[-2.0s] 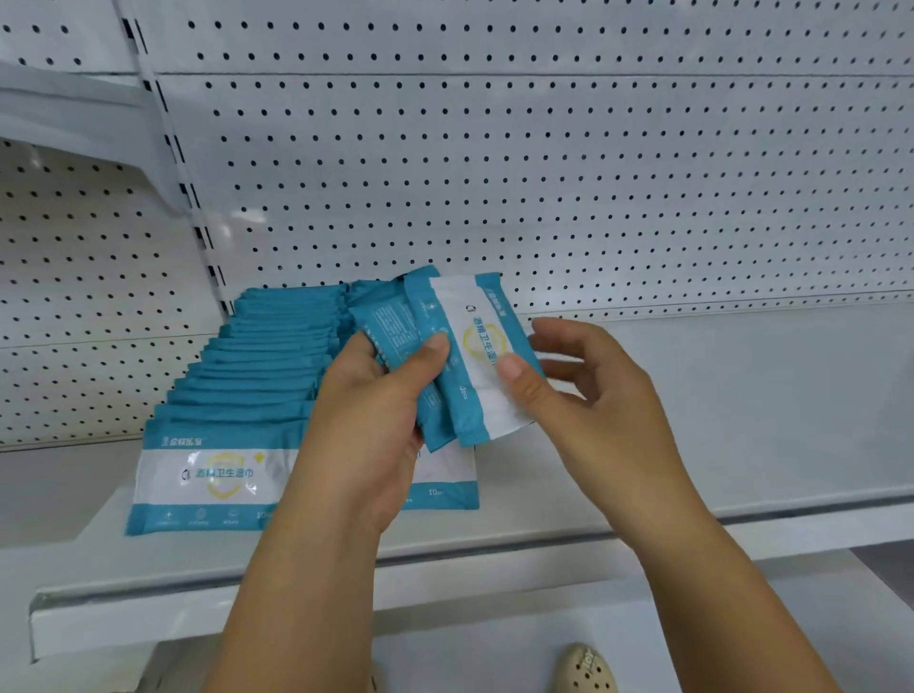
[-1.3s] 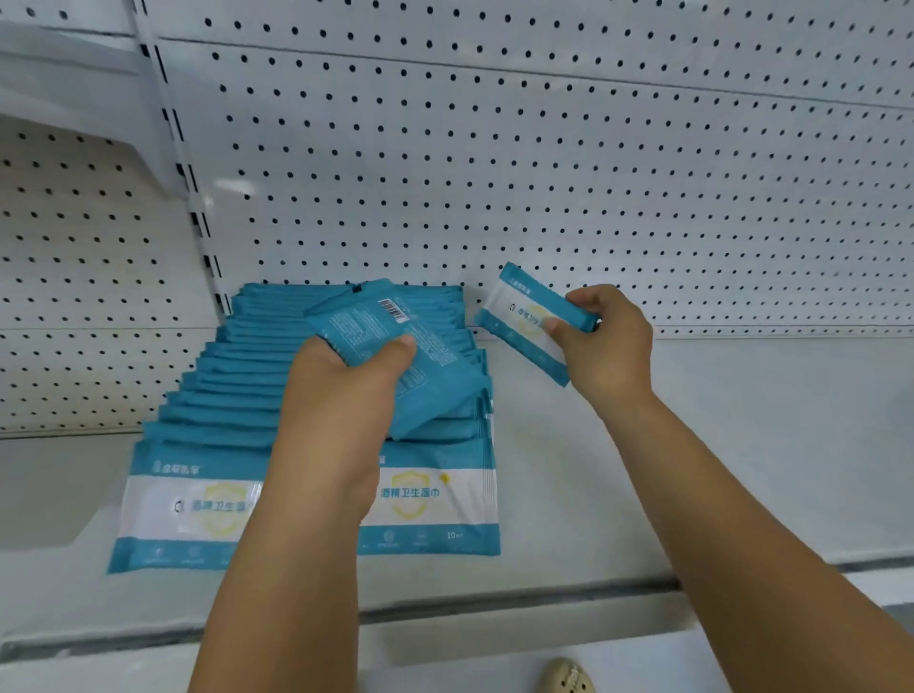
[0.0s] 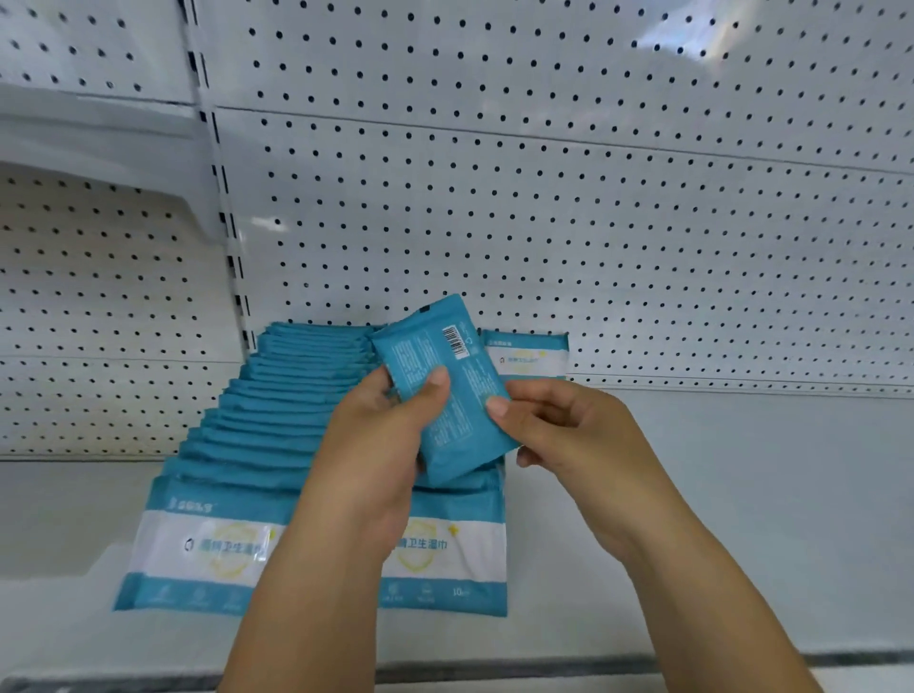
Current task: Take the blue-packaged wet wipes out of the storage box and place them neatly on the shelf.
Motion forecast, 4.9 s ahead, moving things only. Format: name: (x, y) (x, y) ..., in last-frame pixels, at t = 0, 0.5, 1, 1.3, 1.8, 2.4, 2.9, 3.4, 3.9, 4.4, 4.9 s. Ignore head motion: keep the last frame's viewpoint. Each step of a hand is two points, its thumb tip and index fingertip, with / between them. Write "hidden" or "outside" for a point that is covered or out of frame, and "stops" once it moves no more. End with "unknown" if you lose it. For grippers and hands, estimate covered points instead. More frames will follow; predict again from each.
teal wet wipes pack: (444, 387) (457, 399) (492, 405) (498, 422) (553, 392) (567, 383) (530, 362) stops
left hand: (446, 371)/(451, 357) (438, 343)/(448, 352) (455, 356)/(464, 351) (485, 364)/(477, 350) (519, 407)/(512, 365) (532, 430)/(488, 403) (525, 423)/(482, 393) (527, 419)/(488, 412) (782, 562)/(737, 491) outside outside
right hand: (489, 407)/(490, 390) (544, 399)/(516, 392) (525, 411)/(538, 374) (527, 407)/(518, 397) (591, 395)/(604, 353) (564, 380)/(578, 365) (522, 366)/(565, 342) (546, 360)/(584, 361) (790, 536)/(790, 467) outside outside

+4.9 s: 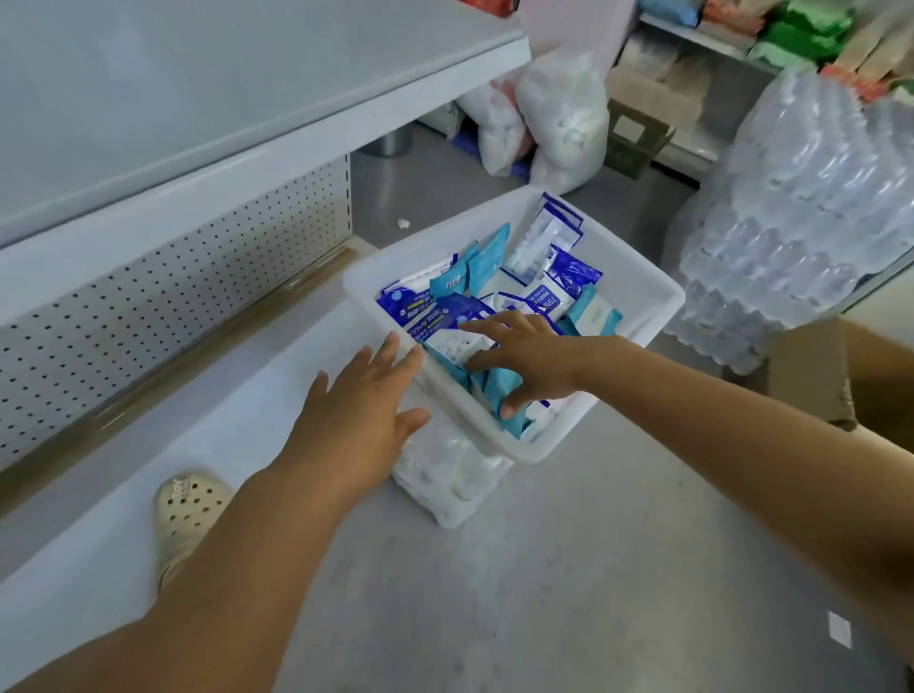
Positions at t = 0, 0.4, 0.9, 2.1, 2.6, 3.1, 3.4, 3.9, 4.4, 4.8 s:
teal wet wipes pack: hidden hidden hidden (300, 368) (44, 327) hidden hidden hidden hidden hidden
teal wet wipes pack: (503, 393) (528, 346) (384, 335) (244, 423) outside hidden hidden hidden hidden hidden
left hand: (426, 404)/(418, 336) (456, 381)/(430, 336) (394, 321)/(396, 328) (295, 321)/(324, 321) outside/(62, 257) unknown
right hand: (497, 411)/(462, 369) (514, 344)/(528, 325) (478, 273)/(466, 310) (349, 406)/(347, 322) outside/(187, 95) unknown

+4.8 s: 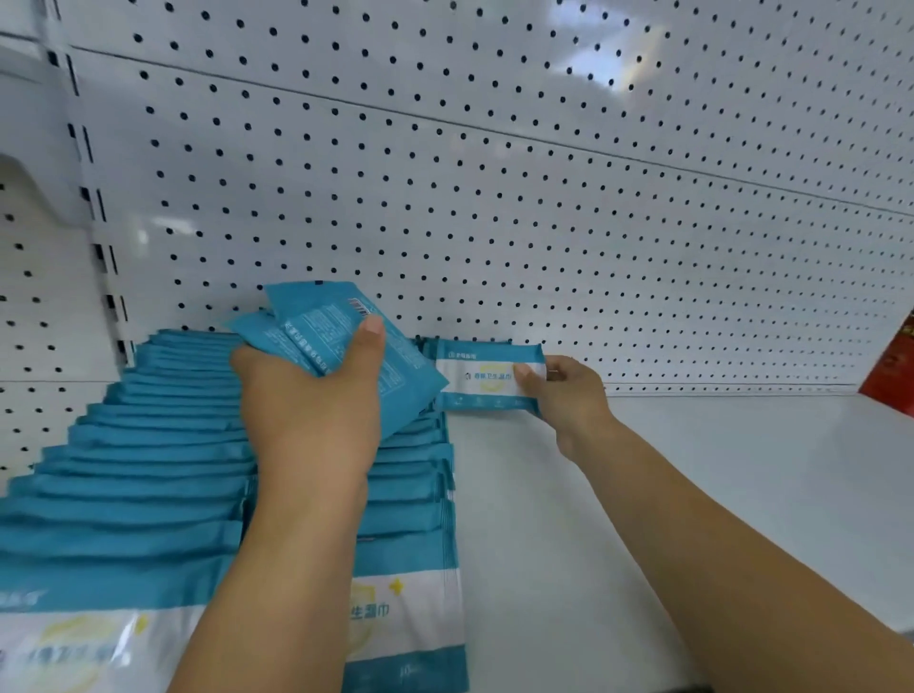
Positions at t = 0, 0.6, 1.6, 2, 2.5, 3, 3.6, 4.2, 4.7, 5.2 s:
teal wet wipes pack: (490, 376) (470, 372) (470, 372) (470, 372) (470, 372) (470, 372) (470, 372) hidden hidden hidden
teal wet wipes pack: (357, 354) (356, 358) (529, 452) (465, 470) (531, 428) (568, 429) (549, 431) (478, 385) (506, 384) (506, 384)
teal wet wipes pack: (269, 339) (277, 342) (401, 434) (400, 433) (398, 432) (392, 419) (331, 425) (369, 421) (375, 402) (463, 465)
teal wet wipes pack: hidden hidden hidden hidden (466, 524) (453, 512) (440, 501) (429, 491) (429, 480) (477, 551)
left hand: (368, 308)/(310, 320) (386, 314)/(345, 326) (420, 364)/(405, 367) (420, 388)/(408, 368) (471, 416)/(411, 375) (464, 448)/(396, 383) (376, 400)/(317, 377) (391, 403)/(375, 380) (405, 385)/(378, 361) (462, 420)/(457, 410)
right hand: (516, 369)/(525, 369) (527, 345)/(539, 359) (527, 420)/(509, 430) (538, 390)/(528, 372) (517, 388)/(501, 385) (542, 385)/(511, 371) (548, 408)/(543, 395) (498, 374)/(508, 374) (531, 355)/(544, 378) (502, 457)/(482, 490)

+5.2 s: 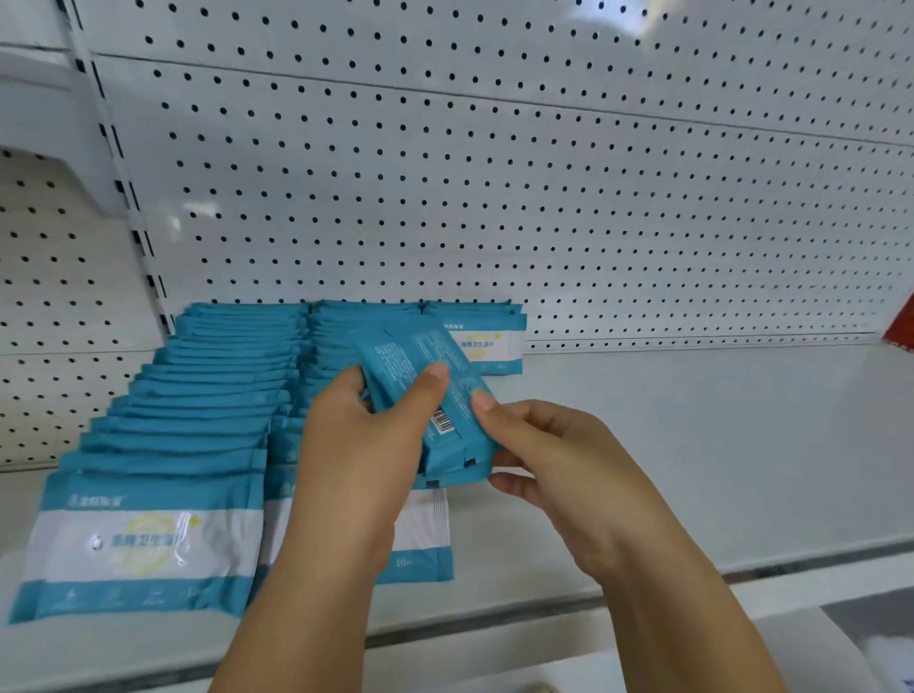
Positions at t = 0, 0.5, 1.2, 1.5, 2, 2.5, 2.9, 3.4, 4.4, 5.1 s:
teal wet wipes pack: (428, 393) (475, 356) (427, 377) (447, 372) (452, 381) (496, 342) (465, 345) (463, 336) stops
teal wet wipes pack: (457, 472) (427, 419) (339, 361) (358, 405) (364, 408) (374, 392) (367, 387) (377, 386) (449, 354) (459, 391)
left hand: (442, 365)/(439, 358) (425, 321)/(433, 361) (402, 351)/(387, 334) (385, 339)/(381, 342) (394, 361)/(385, 356) (382, 368)/(378, 365) (375, 362)/(364, 354) (387, 363)/(375, 349) (402, 352)/(415, 342) (390, 355)/(423, 372)
right hand: (477, 395)/(466, 426) (470, 380)/(484, 381) (453, 406)/(451, 394) (476, 401)/(474, 381) (486, 372)/(478, 365) (528, 334)/(545, 339) (499, 336)/(523, 336) (542, 295)/(558, 312) (522, 354)/(496, 363) (540, 368)/(504, 372)

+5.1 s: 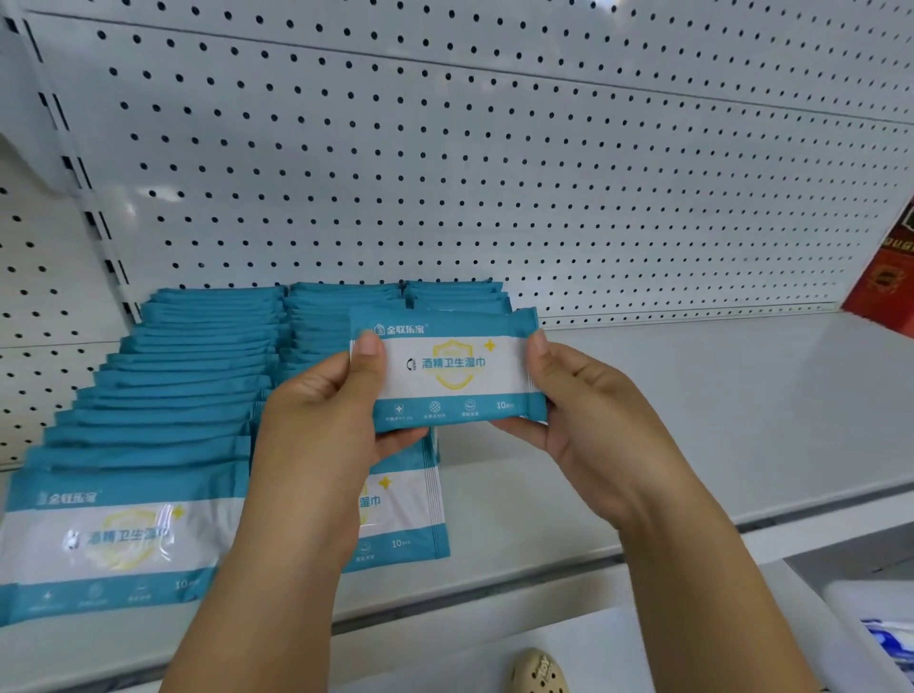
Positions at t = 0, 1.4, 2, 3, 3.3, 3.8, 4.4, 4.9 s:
teal wet wipes pack: (447, 367) (462, 341) stops
left hand: (376, 332)/(410, 349) (436, 367)/(410, 345) (822, 543)/(772, 463) outside/(897, 650) outside/(897, 653) outside outside outside
right hand: (527, 341)/(491, 348) (513, 343)/(534, 325) outside outside outside outside outside outside

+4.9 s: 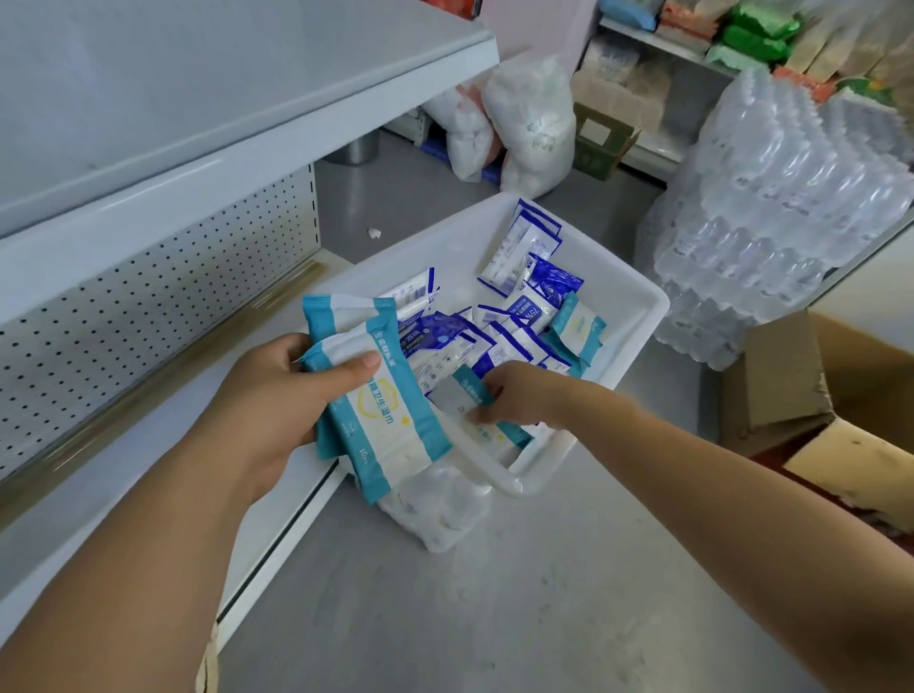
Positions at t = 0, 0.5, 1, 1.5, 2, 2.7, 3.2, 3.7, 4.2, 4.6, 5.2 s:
pair of teal wet wipes packs: (371, 397) (395, 386) (388, 398) (396, 384) (396, 388) (374, 381) (218, 367) hidden hidden hidden hidden
teal wet wipes pack: (481, 414) (477, 370) (439, 378) (442, 360) (444, 368) (429, 358) (374, 498) hidden hidden hidden hidden
teal wet wipes pack: (577, 330) (577, 330) (569, 330) (565, 330) (556, 308) (584, 264) (398, 322) hidden hidden hidden hidden
teal wet wipes pack: hidden hidden hidden hidden hidden (526, 299) (313, 391) hidden hidden hidden hidden
left hand: (376, 362)/(366, 348) (415, 328)/(402, 342) (430, 343)/(417, 343) (434, 326)/(420, 334) (436, 332)/(424, 338) (404, 306)/(406, 324) (282, 280)/(330, 310) unknown
right hand: (467, 413)/(473, 397) (497, 352)/(496, 341) (524, 310)/(528, 329) (554, 321)/(575, 328) (532, 302)/(576, 319) (570, 259)/(620, 244) (379, 340)/(378, 295) unknown

